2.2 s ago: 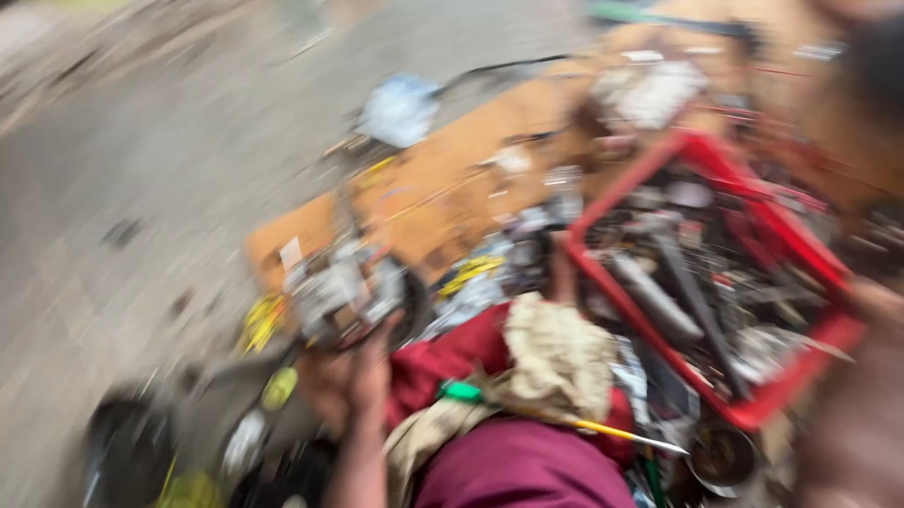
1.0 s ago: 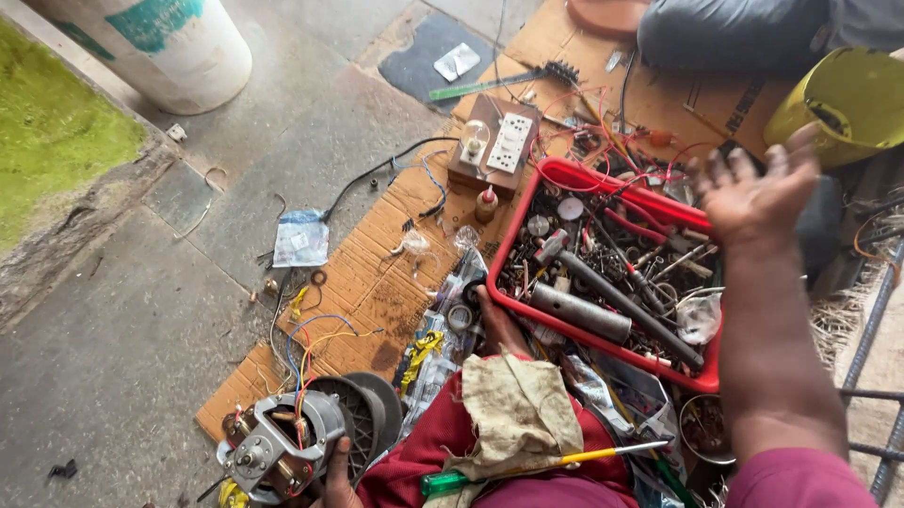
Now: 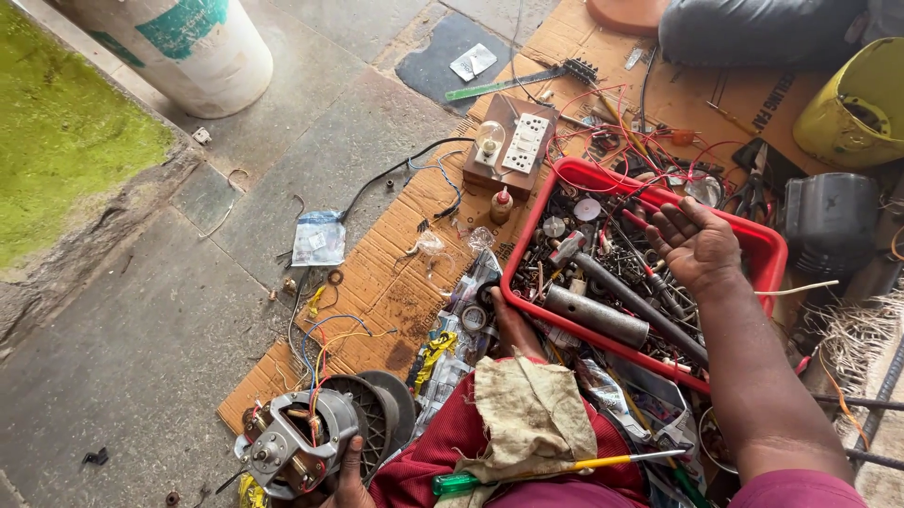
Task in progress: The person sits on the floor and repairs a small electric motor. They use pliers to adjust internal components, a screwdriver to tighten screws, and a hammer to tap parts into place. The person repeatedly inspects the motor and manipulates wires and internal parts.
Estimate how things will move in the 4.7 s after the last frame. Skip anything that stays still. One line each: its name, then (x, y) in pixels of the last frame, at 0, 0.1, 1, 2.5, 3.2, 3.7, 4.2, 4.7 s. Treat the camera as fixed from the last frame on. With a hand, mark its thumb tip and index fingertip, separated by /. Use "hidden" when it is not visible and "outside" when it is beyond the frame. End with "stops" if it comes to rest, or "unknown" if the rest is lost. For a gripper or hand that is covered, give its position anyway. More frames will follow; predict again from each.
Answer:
small grey electric motor: (294, 440) (294, 440) (290, 435) (287, 428) (312, 406) (311, 415) (300, 410) (302, 416)
red-handled pliers: hidden hidden (878, 101) (381, 457) (300, 486) (304, 479) (297, 480) (310, 481)
left hand: (355, 438)/(298, 439) (351, 439)/(285, 449) (347, 431)/(281, 440) (339, 399)/(232, 429) (285, 414)/(259, 410) (307, 438)/(302, 427) outside/(315, 507) (298, 443)/(241, 466)
right hand: (692, 201)/(681, 201) (691, 203)/(680, 203) (873, 142)/(769, 155) (435, 506)/(386, 484) outside outside outside outside

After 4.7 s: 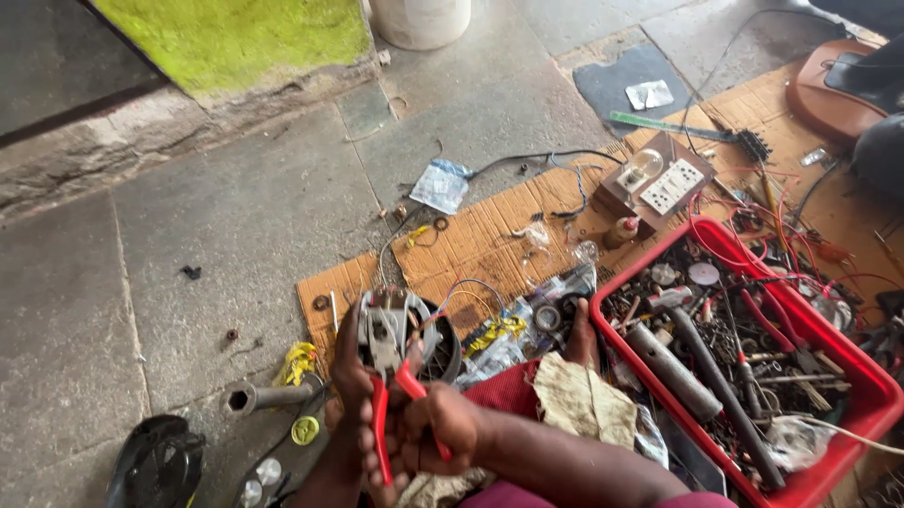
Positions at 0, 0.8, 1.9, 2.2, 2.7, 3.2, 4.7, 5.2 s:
small grey electric motor: (388, 322) (384, 327) (389, 326) (393, 334) (403, 326) (403, 329) (427, 306) (430, 316)
red-handled pliers: (390, 373) (385, 368) (382, 379) (386, 387) (396, 374) (540, 348) (537, 316) (497, 312)
left hand: (373, 343)/(331, 335) (413, 334)/(357, 303) (412, 345)/(366, 310) (410, 350)/(365, 312) (419, 349)/(381, 300) (432, 382)/(343, 305) (436, 360)/(399, 303) (439, 362)/(395, 292)
right hand: (406, 430)/(366, 416) (402, 392)/(360, 398) (390, 442)/(359, 416) (400, 450)/(367, 429) (416, 439)/(368, 408) (531, 378)/(518, 371) (538, 358)/(532, 340) (497, 341)/(502, 335)

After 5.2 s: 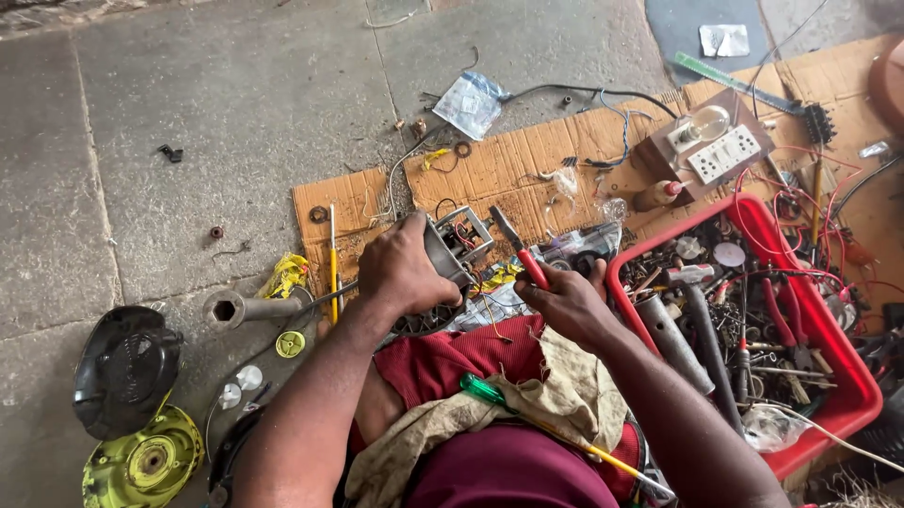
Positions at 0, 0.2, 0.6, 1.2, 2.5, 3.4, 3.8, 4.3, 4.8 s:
small grey electric motor: (452, 246) (451, 243) (452, 245) (456, 242) (466, 250) (450, 270) (454, 257) (558, 380) (560, 380)
red-handled pliers: (524, 254) (521, 251) (523, 251) (517, 247) (521, 260) (535, 293) (525, 267) (608, 394) (614, 413)
left hand: (456, 297)/(416, 212) (454, 296)/(418, 219) (457, 301)/(418, 217) (457, 300)/(421, 216) (462, 299)/(427, 215) (462, 321)/(421, 224) (449, 313)/(412, 218) (540, 420)/(526, 324) (536, 415)/(536, 337)
right hand: (519, 284)/(521, 277) (517, 280)/(521, 282) (522, 284)/(532, 288) (519, 281)/(531, 293) (525, 302)/(525, 295) (520, 321)/(523, 307) (517, 314)/(527, 318) (603, 410)/(600, 389) (607, 444)/(598, 416)

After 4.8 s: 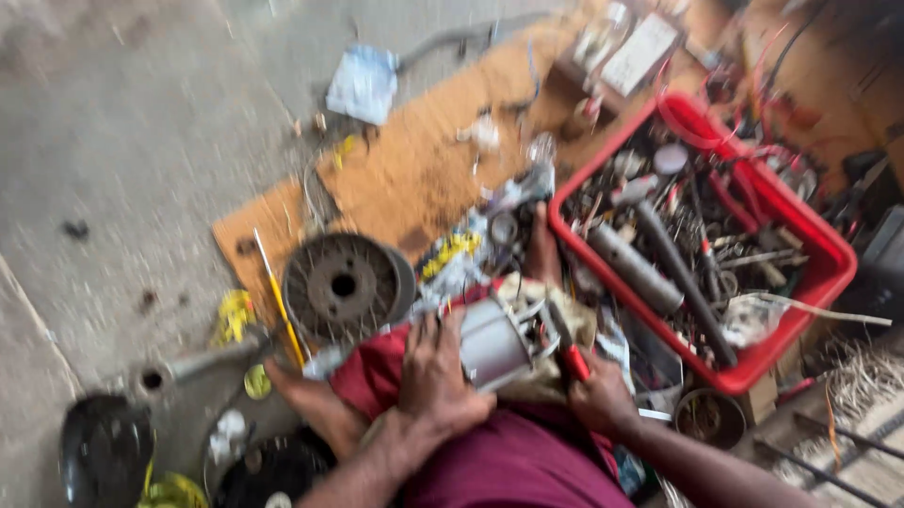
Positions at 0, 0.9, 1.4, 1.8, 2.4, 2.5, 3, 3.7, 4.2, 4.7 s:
small grey electric motor: (497, 343) (502, 376) (366, 330) (314, 249) (345, 269) (341, 272) (314, 286) (319, 286) (298, 322) (307, 303)
red-handled pliers: (571, 353) (581, 375) (563, 378) (565, 362) stops
green-handled screwdriver with yellow shaft: (536, 404) (536, 404) (536, 404) (536, 404) (536, 404) (536, 404) (506, 379) (479, 295) (52, 280) outside
left hand: (485, 382)/(462, 310) (484, 375)/(500, 377) (351, 398)/(359, 329) (351, 325)/(287, 263) (374, 313)/(320, 267) (369, 317)/(306, 266) (310, 295)/(277, 270) (318, 280)/(291, 255) (294, 277)/(277, 233) (300, 265)/(282, 226)
right hand: (577, 381)/(565, 358) (583, 394)/(563, 372) (579, 404)/(565, 391) (389, 294)/(365, 231) (406, 312)/(385, 229) (428, 305)/(427, 242) (466, 385)/(455, 364) (498, 286)/(467, 255) (156, 184)/(160, 131) (31, 243)/(15, 183)

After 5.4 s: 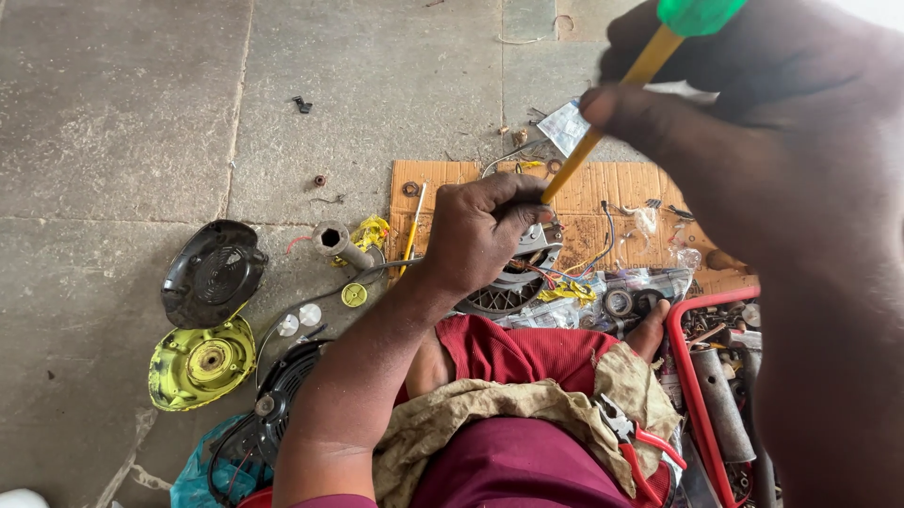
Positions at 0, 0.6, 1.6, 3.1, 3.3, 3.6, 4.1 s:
green-handled screwdriver with yellow shaft: (629, 87) (621, 80) (626, 77) (609, 333) (599, 339) stops
left hand: (543, 208)/(548, 185) (574, 192)/(549, 174) (529, 237)/(529, 202) (414, 311)/(412, 304) (424, 311)/(420, 308) (436, 287)/(432, 286) (444, 280)/(440, 283)
right hand: (598, 97)/(625, 52) (571, 117)/(620, 53) (599, 101)/(616, 42) (629, 320)/(626, 308) (774, 277)/(744, 263) (780, 271)/(764, 249) (770, 248)/(738, 240)

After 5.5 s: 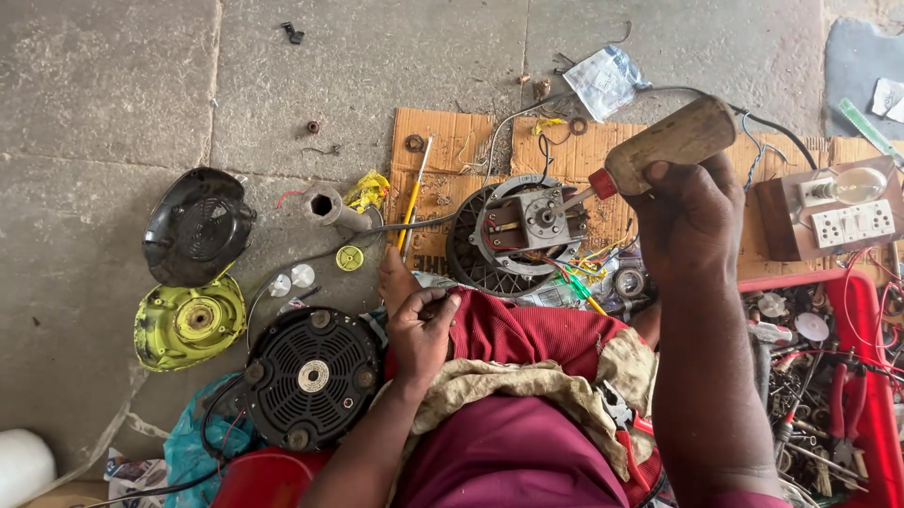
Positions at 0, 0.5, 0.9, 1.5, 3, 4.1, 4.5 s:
small oil bottle with red cap: (667, 147) (673, 144) (672, 143) (670, 140) (675, 136) (671, 142) (759, 200)
right hand: (669, 173)/(665, 136) (675, 173)/(673, 135) (670, 170)/(669, 135) (665, 165)/(669, 131) (670, 164)/(676, 127) (670, 163)/(672, 132) (799, 206)/(746, 199)

